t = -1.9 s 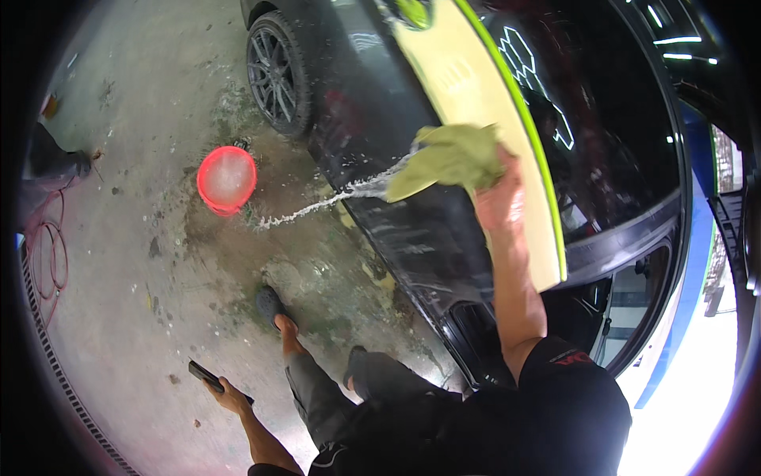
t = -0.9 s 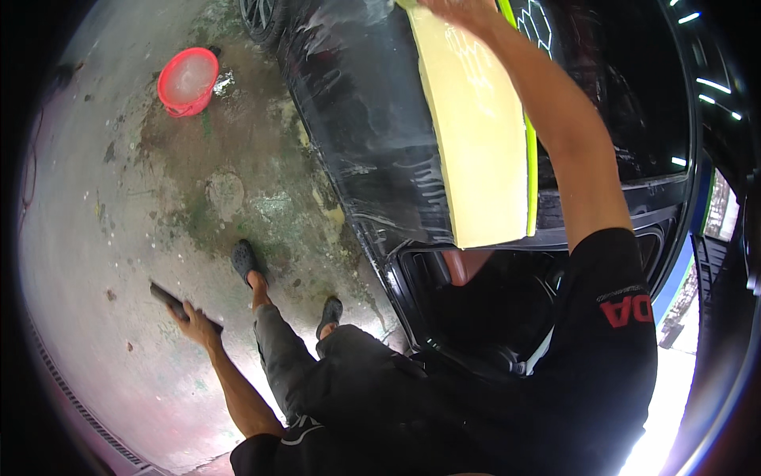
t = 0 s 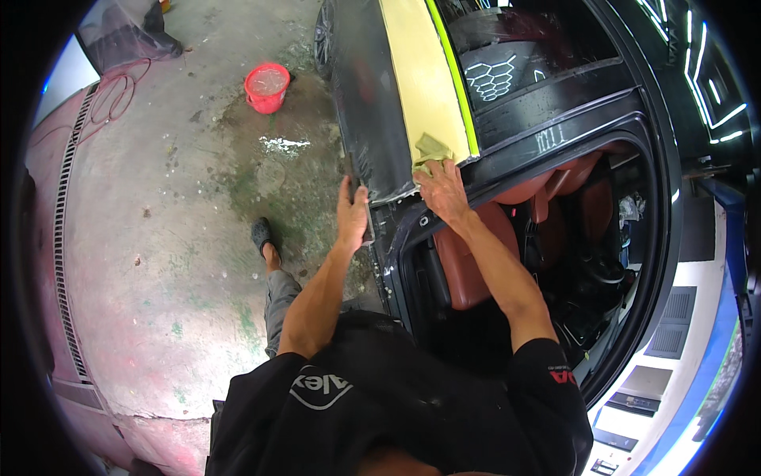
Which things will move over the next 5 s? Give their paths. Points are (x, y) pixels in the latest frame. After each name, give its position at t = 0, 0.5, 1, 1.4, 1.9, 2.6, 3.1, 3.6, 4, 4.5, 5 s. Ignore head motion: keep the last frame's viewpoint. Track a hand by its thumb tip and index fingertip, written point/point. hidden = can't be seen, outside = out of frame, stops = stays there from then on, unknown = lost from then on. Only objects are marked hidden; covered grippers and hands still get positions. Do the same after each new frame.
yellow-green cloth: (433, 151) (381, 142) (425, 83) (568, 86) (568, 86) (565, 81) (567, 84) (570, 85) (573, 94) (573, 83) (570, 77)
long dark sanding block: (365, 217) (369, 138) (410, 98) (440, 137) (436, 138) (417, 86) (410, 93) (402, 67) (408, 82) (421, 152) (421, 153)
left hand: (362, 186)/(346, 175) (372, 141)/(365, 137) (425, 107)/(407, 87) (450, 145)/(437, 122) (444, 145)/(433, 123) (426, 80)/(409, 72) (416, 90)/(396, 81) (405, 64)/(388, 59) (411, 75)/(394, 67) (428, 145)/(408, 131) (427, 149)/(411, 136)
right hand: (424, 188)/(417, 170) (367, 138)/(379, 137) (419, 91)/(432, 76) (570, 101)/(567, 69) (566, 95)/(572, 68) (563, 93)/(568, 65) (565, 95)/(569, 65) (569, 97)/(572, 70) (572, 106)/(576, 76) (568, 91)/(575, 65) (564, 81)/(572, 60)

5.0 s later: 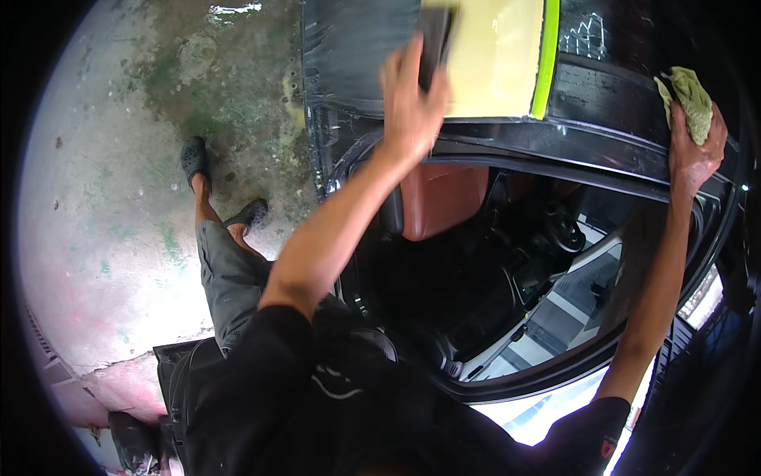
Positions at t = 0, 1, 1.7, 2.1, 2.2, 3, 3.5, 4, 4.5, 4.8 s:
yellow-green cloth: (691, 102) (681, 83) (676, 93) (671, 89) (671, 96) (664, 112) (661, 80) hidden hidden hidden
long dark sanding block: (432, 62) outside (495, 88) (493, 43) (502, 20) hidden hidden outside outside hidden
left hand: (446, 60)/(422, 29) outside (512, 83)/(505, 37) (507, 56)/(496, 15) (517, 23)/outside unknown
right hand: (680, 97)/(705, 94) (669, 91)/(701, 83) (664, 102)/(695, 92) (656, 104)/(691, 89) (656, 111)/(690, 94) (644, 122)/(681, 109) (646, 89)/(675, 72) unknown

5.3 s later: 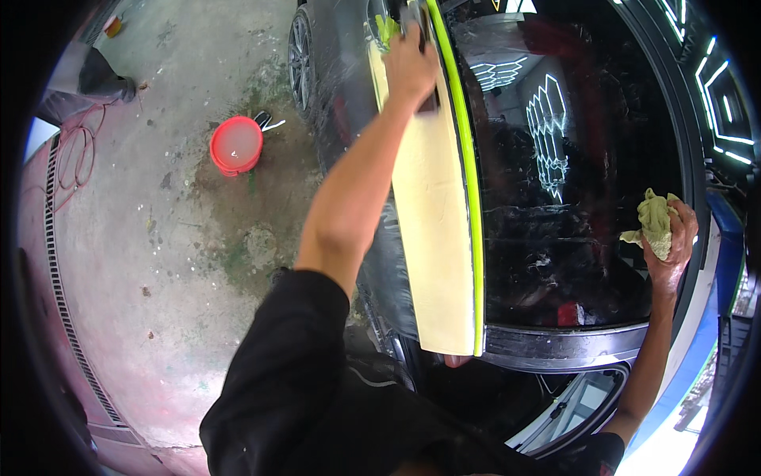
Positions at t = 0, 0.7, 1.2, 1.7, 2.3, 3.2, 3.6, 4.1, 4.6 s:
long dark sanding block: (421, 62) (433, 120) (435, 119) (421, 92) (427, 105) (420, 111) (438, 125) (436, 138) (425, 89)
left hand: (434, 63)/(420, 40) (448, 106)/(430, 78) (460, 104)/(444, 80) (438, 80)/(422, 54) (438, 99)/(420, 73) (433, 96)/(418, 69) (450, 108)/(434, 79) (454, 128)/(434, 98) (440, 80)/(425, 55)
right hand: (647, 230)/(667, 211) (652, 230)/(672, 211) (656, 225)/(673, 204) (653, 223)/(670, 199) (652, 230)/(671, 213) (654, 237)/(673, 220) (655, 235)/(675, 218) (658, 219)/(675, 197) (655, 223)/(671, 200)

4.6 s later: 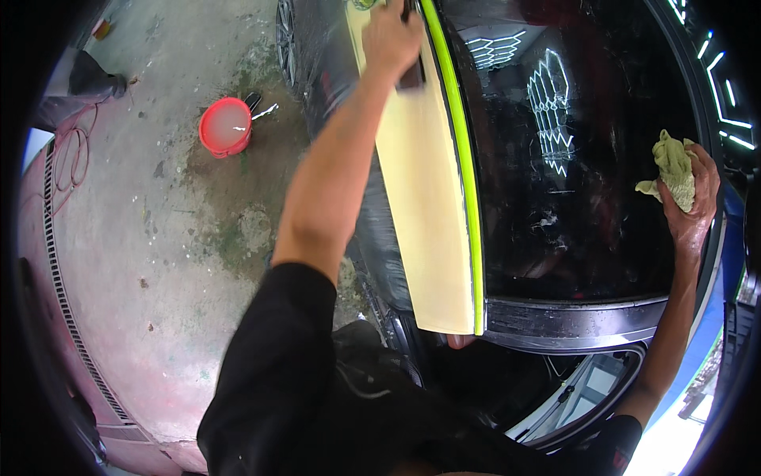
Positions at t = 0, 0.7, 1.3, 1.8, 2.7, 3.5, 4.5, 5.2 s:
yellow-green cloth: (673, 170) (677, 179) (677, 172) (680, 180) (691, 210) (697, 220) (625, 145) (332, 158)
long dark sanding block: (409, 42) (438, 156) (423, 123) (392, 68) (386, 49) (385, 30) (336, 170) (307, 209)
left hand: (424, 30)/(407, 8) (447, 145)/(435, 108) (436, 109)/(412, 80) (410, 61)/(389, 39) (406, 53)/(396, 26) (395, 41)/(395, 18) (314, 123)/(342, 117) (280, 154)/(309, 146)
right hand: (670, 181)/(686, 153) (672, 187)/(689, 163) (673, 180)/(690, 153) (673, 188)/(692, 164) (681, 210)/(702, 191) (681, 219)/(706, 205) (616, 132)/(638, 121) (317, 167)/(318, 137)

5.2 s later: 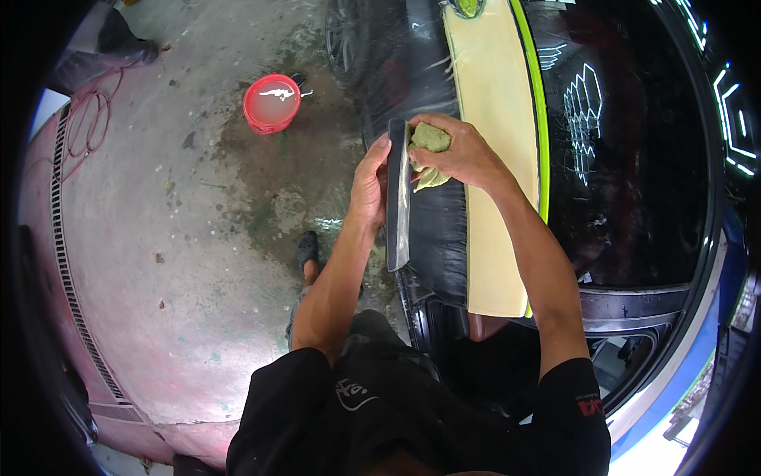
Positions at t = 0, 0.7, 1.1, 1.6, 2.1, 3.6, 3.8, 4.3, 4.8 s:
yellow-green cloth: (429, 149) (464, 148) (665, 98) (706, 145) stops
long dark sanding block: (398, 194) (420, 194) (457, 109) (478, 77) (481, 74) (481, 79) (480, 73) (477, 78) (478, 80)
left hand: (379, 137)/(401, 134) (442, 152)/(432, 133) (481, 74)/(455, 55) (488, 42)/(470, 26) (482, 31)/(465, 18) stops
right hand: (416, 155)/(414, 127) (449, 156)/(448, 127) (667, 103)/(672, 84) (708, 149)/(715, 136) stops

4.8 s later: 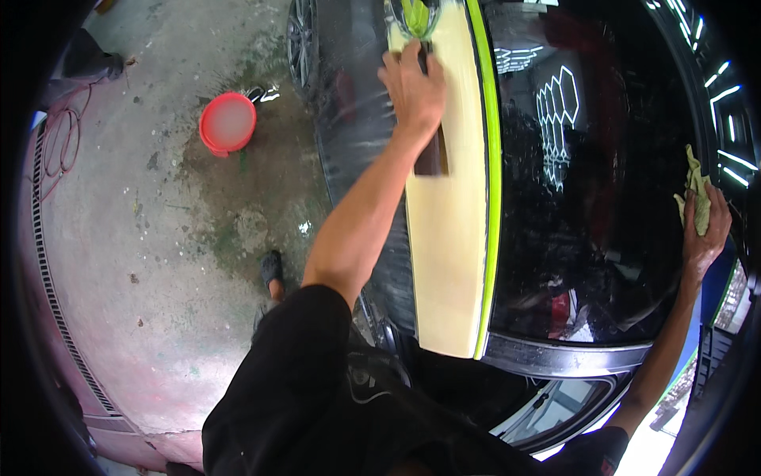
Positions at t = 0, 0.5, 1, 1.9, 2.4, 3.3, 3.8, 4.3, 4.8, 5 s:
long dark sanding block: (428, 111) (431, 116) (410, 111) (384, 64) (392, 82) (427, 124) (438, 65) (453, 100) (434, 124) (430, 127)
left hand: (432, 57)/(417, 41) (438, 57)/(419, 39) (425, 66)/(414, 47) (401, 57)/(391, 33) (406, 73)/(395, 48) (442, 71)/(417, 50) (453, 25)/(430, 7) (463, 41)/(438, 22) (443, 68)/(416, 52) (439, 69)/(414, 53)

